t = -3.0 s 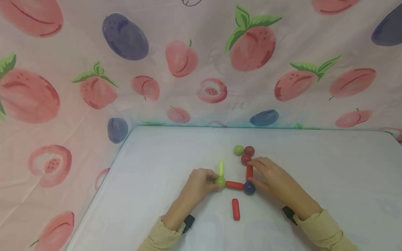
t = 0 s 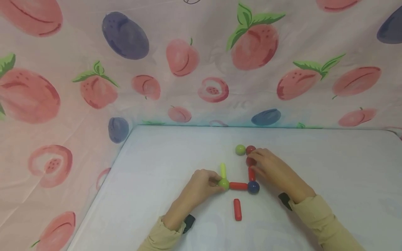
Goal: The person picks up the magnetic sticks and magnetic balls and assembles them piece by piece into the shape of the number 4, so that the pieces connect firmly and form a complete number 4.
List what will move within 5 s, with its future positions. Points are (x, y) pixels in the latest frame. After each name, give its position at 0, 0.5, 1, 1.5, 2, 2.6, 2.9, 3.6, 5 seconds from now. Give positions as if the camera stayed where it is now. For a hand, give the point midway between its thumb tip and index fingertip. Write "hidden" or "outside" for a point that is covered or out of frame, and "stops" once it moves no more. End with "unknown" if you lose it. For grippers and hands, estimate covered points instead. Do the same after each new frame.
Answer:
red magnetic ball: (250, 161) (250, 161) (248, 160) (244, 158) (238, 157) (231, 157) (227, 156) (224, 157) (223, 159)
right hand: (251, 165) (251, 164) (249, 162) (244, 160) (239, 159) (230, 159) (228, 158) (224, 160) (223, 162)

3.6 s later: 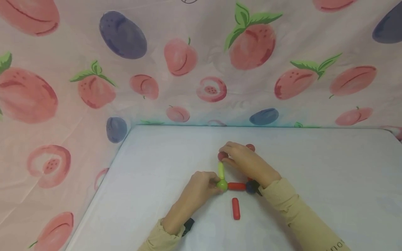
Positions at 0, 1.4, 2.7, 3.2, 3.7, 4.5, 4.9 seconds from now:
left hand: (222, 187) (222, 186) (235, 181) (245, 184) (248, 184) (253, 187) (253, 188)
right hand: (222, 159) (222, 161) (235, 158) (243, 152) (248, 152) (250, 151) (251, 150)

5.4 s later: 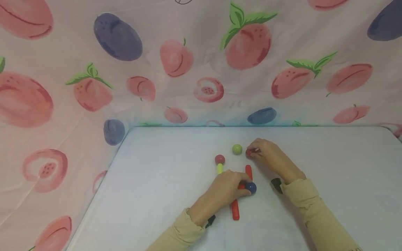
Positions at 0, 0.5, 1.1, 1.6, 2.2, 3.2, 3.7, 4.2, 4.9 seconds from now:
red magnetic ball: (249, 153) (247, 158) (245, 161) (246, 162) (245, 161) stops
magnetic stick and ball assembly: (241, 187) (241, 187) (240, 186) (239, 186) (238, 184) (236, 182) stops
right hand: (249, 154) (247, 159) (245, 163) (246, 163) (247, 164) (250, 186) (246, 196) (241, 206) (237, 209)

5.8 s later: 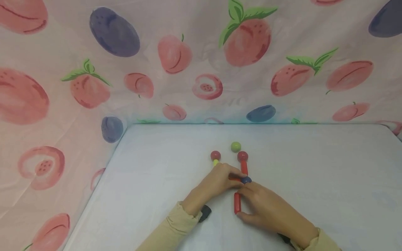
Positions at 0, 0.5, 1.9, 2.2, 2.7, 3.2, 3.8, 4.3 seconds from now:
red magnetic stick: (237, 203) (245, 199) stops
right hand: (238, 202) (244, 197) (249, 198) (249, 198) (251, 189) (252, 176) (246, 163) (238, 153)

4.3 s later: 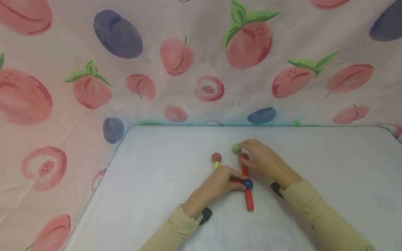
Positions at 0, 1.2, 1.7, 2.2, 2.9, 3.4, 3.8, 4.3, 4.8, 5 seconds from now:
green magnetic ball: (237, 149) (235, 147) (233, 149) (232, 150) (238, 152) (241, 157) (245, 161) (250, 167) (253, 174) (254, 177)
left hand: (247, 184) (246, 184) (246, 184) (247, 184) (248, 185) (250, 190) (251, 194) stops
right hand: (240, 154) (235, 149) (233, 150) (233, 151) (238, 153) (242, 159) (246, 165) (250, 170) (254, 177) (255, 181)

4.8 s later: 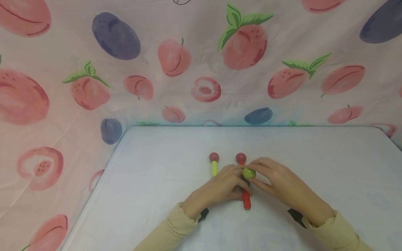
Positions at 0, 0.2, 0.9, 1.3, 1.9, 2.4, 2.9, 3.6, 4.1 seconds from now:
green magnetic ball: (249, 173) (251, 177) (251, 191) (251, 202) (250, 211) (250, 214) stops
left hand: (249, 195) (249, 195) (249, 193) (248, 194) (248, 194) (248, 194) (248, 193) (247, 194) (246, 186)
right hand: (250, 176) (252, 180) (251, 196) (250, 207) (248, 214) (248, 216) (247, 216) (246, 215) (248, 202)

